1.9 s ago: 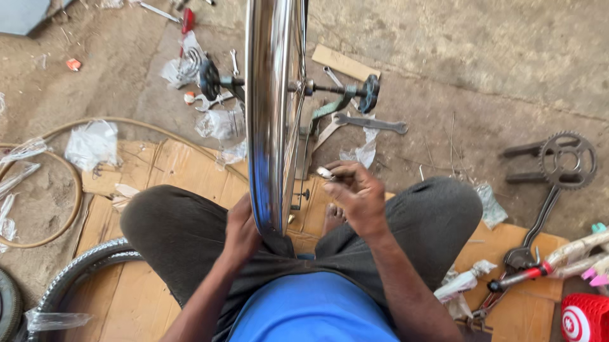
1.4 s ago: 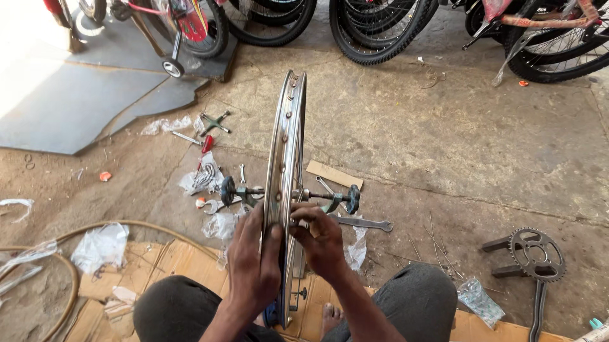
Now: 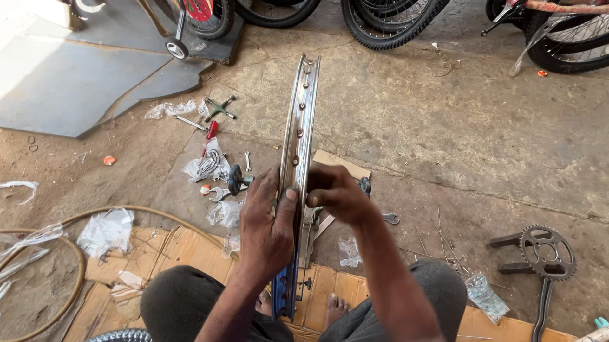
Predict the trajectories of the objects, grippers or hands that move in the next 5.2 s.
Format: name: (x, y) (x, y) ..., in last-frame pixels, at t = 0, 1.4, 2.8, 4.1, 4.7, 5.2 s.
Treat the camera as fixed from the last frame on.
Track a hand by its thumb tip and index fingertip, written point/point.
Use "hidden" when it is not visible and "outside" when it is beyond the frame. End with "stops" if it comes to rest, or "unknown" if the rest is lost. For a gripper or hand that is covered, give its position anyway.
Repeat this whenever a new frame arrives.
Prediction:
small round metal spoke wrench: hidden (316, 185) (320, 161) hidden hidden hidden
left hand: (291, 191)/(285, 165) (287, 196)/(282, 167) (296, 174)/(290, 149) (295, 170)/(289, 143) (296, 184)/(288, 157) (296, 161)/(293, 148)
right hand: (313, 197)/(296, 189) (309, 187)/(309, 180) (319, 176)/(319, 169) (304, 172)/(293, 163) (312, 136)/(312, 132) (315, 171)/(314, 165)

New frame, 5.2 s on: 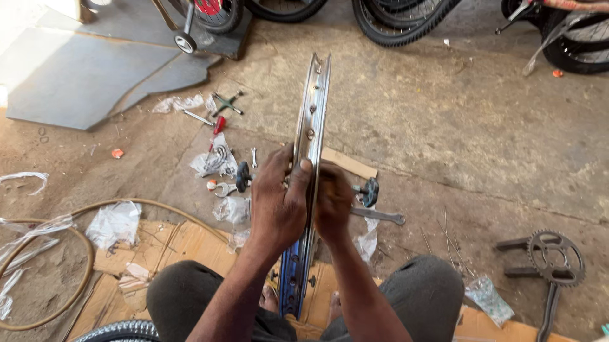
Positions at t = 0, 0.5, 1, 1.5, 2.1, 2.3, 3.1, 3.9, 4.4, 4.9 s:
small round metal spoke wrench: hidden hidden hidden hidden (328, 124) (326, 160) hidden hidden hidden hidden
left hand: (298, 162)/(295, 148) (300, 157)/(298, 140) (302, 159)/(297, 138) (300, 169)/(292, 144) (301, 177)/(295, 151) (298, 174)/(294, 148) (302, 164)/(292, 140) (301, 167)/(294, 141) (305, 154)/(293, 132) (300, 161)/(290, 135)
right hand: (317, 172)/(317, 165) (310, 180)/(309, 171) (317, 177)/(315, 165) (308, 164)/(293, 169) (333, 133)/(330, 125) (333, 173)/(333, 166) (321, 176)/(313, 164) (309, 169)/(299, 172) (316, 167)/(308, 160) (316, 155)/(308, 153)

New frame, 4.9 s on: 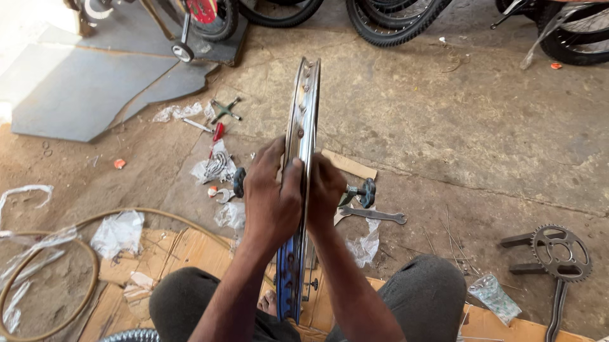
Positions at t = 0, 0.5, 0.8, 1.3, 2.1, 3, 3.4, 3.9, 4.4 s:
chrome spoked bicycle wheel: (298, 185) (304, 179) (300, 162) (305, 186) (312, 191) stops
small round metal spoke wrench: hidden (320, 163) (355, 184) (322, 240) hidden hidden hidden hidden hidden
left hand: (292, 165)/(283, 139) (310, 115)/(306, 90) (292, 166)/(290, 138) (265, 259)/(270, 265) (285, 312)/(282, 291) (286, 316)/(285, 296) (284, 310)/(283, 298) (285, 316)/(286, 292) (285, 313)/(284, 297)
right hand: (311, 158)/(303, 156) (318, 177)/(321, 171) (364, 185)/(361, 181) (317, 242)/(318, 233) (326, 240)/(319, 237) (322, 243)/(321, 236) (322, 243)/(321, 234) (316, 244)/(324, 236) (322, 244)/(325, 234)

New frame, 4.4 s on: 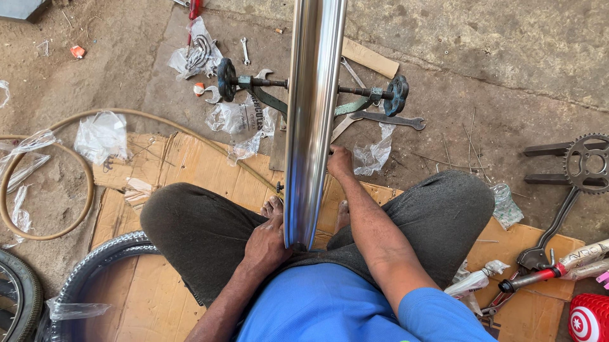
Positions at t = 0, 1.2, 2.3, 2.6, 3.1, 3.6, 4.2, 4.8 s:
chrome spoked bicycle wheel: (312, 95) (310, 97) (284, 95) (293, 99) (306, 129) (299, 114) (301, 113) (311, 110)
small round metal spoke wrench: hidden hidden (338, 137) (346, 161) hidden hidden hidden hidden
left hand: (290, 236)/(288, 221) (303, 235)/(297, 224) (298, 236)/(292, 231) (293, 237)/(291, 230) (297, 198)/(287, 167) (281, 172)/(259, 117) (284, 171)/(266, 116) (293, 164)/(277, 109)
right hand: (327, 157)/(330, 146) (323, 156)/(329, 149) (339, 138)/(339, 132) (351, 171)/(355, 161) (314, 171)/(310, 152) (295, 180)/(277, 143) (306, 144)/(295, 126) (315, 134)/(303, 121)

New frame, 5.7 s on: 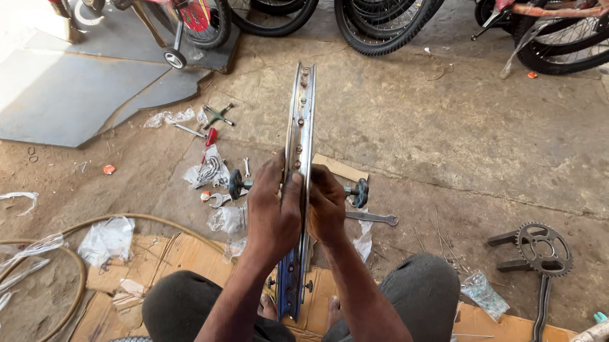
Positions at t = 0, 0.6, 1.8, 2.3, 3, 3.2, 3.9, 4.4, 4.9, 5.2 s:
left hand: (293, 177)/(287, 148) (295, 173)/(285, 147) (280, 160)/(282, 147) (297, 168)/(287, 149) (300, 170)/(291, 148) (299, 170)/(291, 149) (299, 168)/(291, 148) (298, 174)/(290, 151) (300, 170)/(291, 151) (299, 166)/(289, 147)
right hand: (308, 183)/(303, 171) (301, 186)/(301, 178) (306, 182)/(307, 173) (311, 169)/(297, 164) (313, 181)/(309, 167) (310, 176)/(303, 168) (314, 177)/(307, 170) (303, 183)/(294, 167) (302, 175)/(303, 169) (304, 172)/(307, 164)

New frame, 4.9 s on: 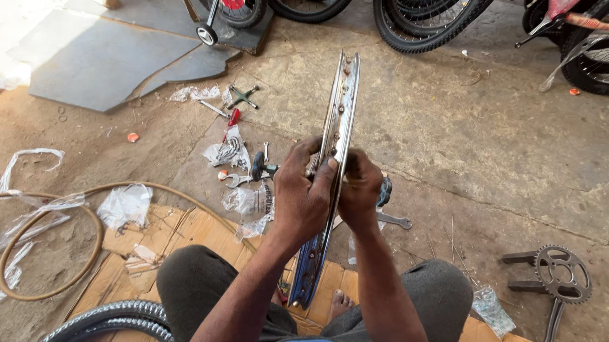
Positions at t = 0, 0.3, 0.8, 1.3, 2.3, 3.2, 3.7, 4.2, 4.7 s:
left hand: (330, 158)/(322, 138) (330, 154)/(320, 133) (321, 200)/(317, 182) (307, 187)/(313, 176) (324, 162)/(316, 139) (323, 167)/(321, 150) (309, 157)/(313, 140) (329, 163)/(323, 143) (330, 166)/(320, 143)
right hand: (329, 163)/(330, 157) (331, 161)/(335, 153) (320, 141)/(336, 133) (343, 131)/(339, 119) (330, 168)/(320, 151) (336, 180)/(335, 168) (345, 157)/(331, 148) (338, 168)/(331, 156) (328, 178)/(324, 163)

